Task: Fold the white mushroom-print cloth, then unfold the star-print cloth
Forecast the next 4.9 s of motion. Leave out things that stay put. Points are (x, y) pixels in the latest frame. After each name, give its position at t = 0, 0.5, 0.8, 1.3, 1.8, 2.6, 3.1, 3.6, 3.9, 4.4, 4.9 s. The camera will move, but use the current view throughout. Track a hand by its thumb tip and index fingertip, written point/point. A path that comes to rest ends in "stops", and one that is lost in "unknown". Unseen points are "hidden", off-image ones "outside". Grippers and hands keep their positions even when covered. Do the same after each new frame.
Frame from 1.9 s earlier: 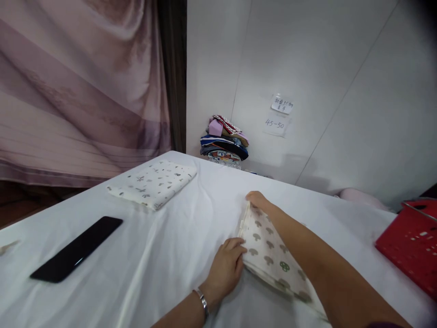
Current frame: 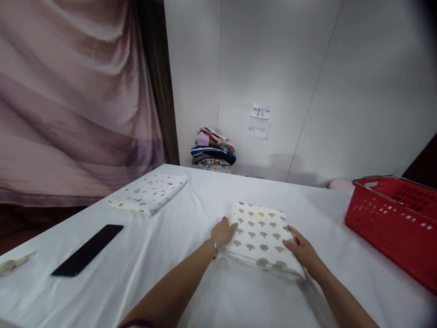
white mushroom-print cloth: (263, 237) (261, 246) (259, 241) (259, 241) (259, 241) (260, 246) (267, 243) stops
left hand: (236, 224)/(228, 224) (248, 224)/(243, 210) (248, 224)/(242, 212) (248, 223)/(242, 212) (244, 241)/(243, 229) (236, 234)/(231, 223) (235, 216)/(234, 215) (229, 217)/(233, 214) (229, 220)/(234, 212) (229, 216)/(234, 213) (228, 220)/(235, 211)
right hand: (284, 240)/(287, 228) (269, 232)/(270, 217) (264, 224)/(268, 214) (261, 234)/(263, 221) (262, 261)/(260, 243) (282, 250)/(278, 235) (247, 295)/(235, 268) (246, 292)/(235, 271) stops

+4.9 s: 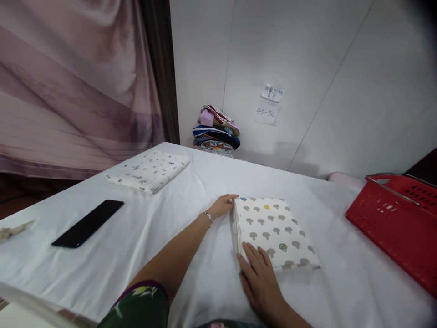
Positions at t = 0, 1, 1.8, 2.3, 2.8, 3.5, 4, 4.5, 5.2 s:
left hand: (231, 206)/(239, 197) (232, 203)/(239, 200) (240, 206)/(233, 213) (239, 208)/(235, 214) (241, 209)/(234, 218) (242, 226)/(237, 231) (243, 222)/(236, 228) (241, 220)/(235, 224) (237, 209)/(235, 215)

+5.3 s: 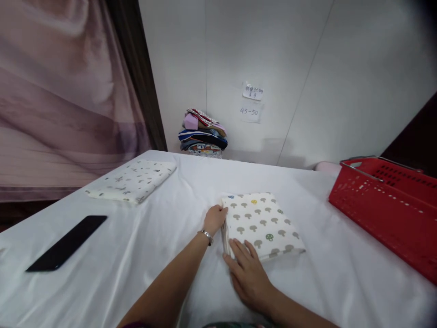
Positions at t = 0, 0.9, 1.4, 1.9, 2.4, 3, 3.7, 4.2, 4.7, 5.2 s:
white mushroom-print cloth: (260, 225) (259, 224) (253, 228) (258, 227) (257, 212) (262, 209) (259, 209) (262, 209) stops
left hand: (226, 208)/(224, 213) (238, 208)/(235, 199) (237, 208)/(235, 199) (238, 208)/(235, 199) (238, 203)/(234, 194) (238, 203)/(237, 197) (239, 208)/(242, 210) (237, 204)/(240, 206) (230, 194)/(230, 196) (244, 193)/(242, 187)
right hand: (239, 274)/(224, 257) (238, 268)/(228, 251) (259, 205)/(260, 195) unknown

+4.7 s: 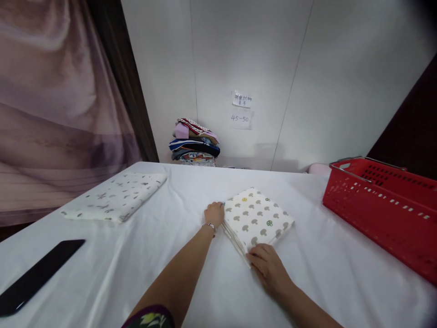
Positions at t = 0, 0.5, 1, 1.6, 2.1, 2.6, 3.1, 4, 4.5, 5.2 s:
left hand: (223, 205)/(223, 206) (238, 203)/(235, 196) (238, 203)/(232, 198) (237, 204)/(234, 198) (237, 204)/(233, 198) (233, 213)/(229, 203) (231, 215)/(227, 204) (238, 226)/(235, 214) (220, 215)/(219, 206) (214, 212)/(218, 207)
right hand: (253, 262)/(246, 259) (253, 261)/(244, 259) (251, 267)/(245, 260) (253, 221)/(254, 210) (244, 198)/(247, 190) (244, 199)/(248, 190) (233, 221)/(235, 207) (241, 247)/(237, 230) (247, 263)/(241, 243) (250, 261)/(240, 243)

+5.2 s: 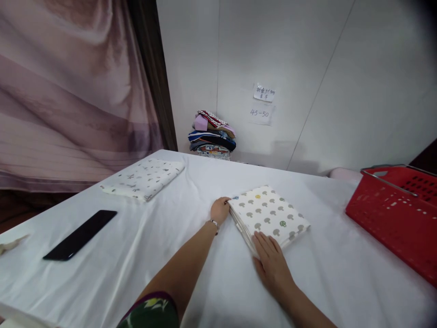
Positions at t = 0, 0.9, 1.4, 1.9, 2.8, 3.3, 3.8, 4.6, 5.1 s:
white mushroom-print cloth: (268, 217) (267, 237) (265, 232) (266, 235) (266, 235) (264, 233) (248, 218) stops
left hand: (227, 204)/(231, 199) (228, 253)/(237, 236) (253, 239)/(253, 223) (259, 227)/(255, 212) (259, 212)/(254, 199) (246, 220)/(236, 212) (229, 207)/(222, 200) (273, 227)/(270, 228) (273, 224)/(272, 228)
right hand: (259, 256)/(251, 237) (300, 295)/(283, 276) (271, 254)/(272, 235) (273, 217)/(280, 206) (276, 218)/(280, 209) (289, 251)/(300, 232) (281, 226)/(281, 218) (278, 223)/(279, 228) (278, 227)/(279, 233)

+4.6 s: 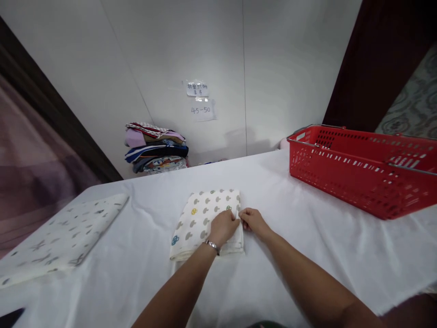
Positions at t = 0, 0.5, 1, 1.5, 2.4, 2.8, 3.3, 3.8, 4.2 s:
left hand: (236, 220)/(234, 222) (234, 217)/(234, 221) (237, 216)/(236, 223) (238, 221)/(236, 223) (239, 227)/(237, 224) (239, 224)/(237, 221) (242, 234)/(241, 230) (243, 248)/(242, 238) (241, 264)/(244, 245)
right hand: (239, 214)/(241, 218) (238, 218)/(241, 223) (237, 224)/(234, 226) (238, 234)/(232, 226) (242, 229)/(234, 227) (240, 217)/(237, 219) (239, 216)/(236, 215) (243, 215)/(240, 207) (242, 217)/(239, 209)

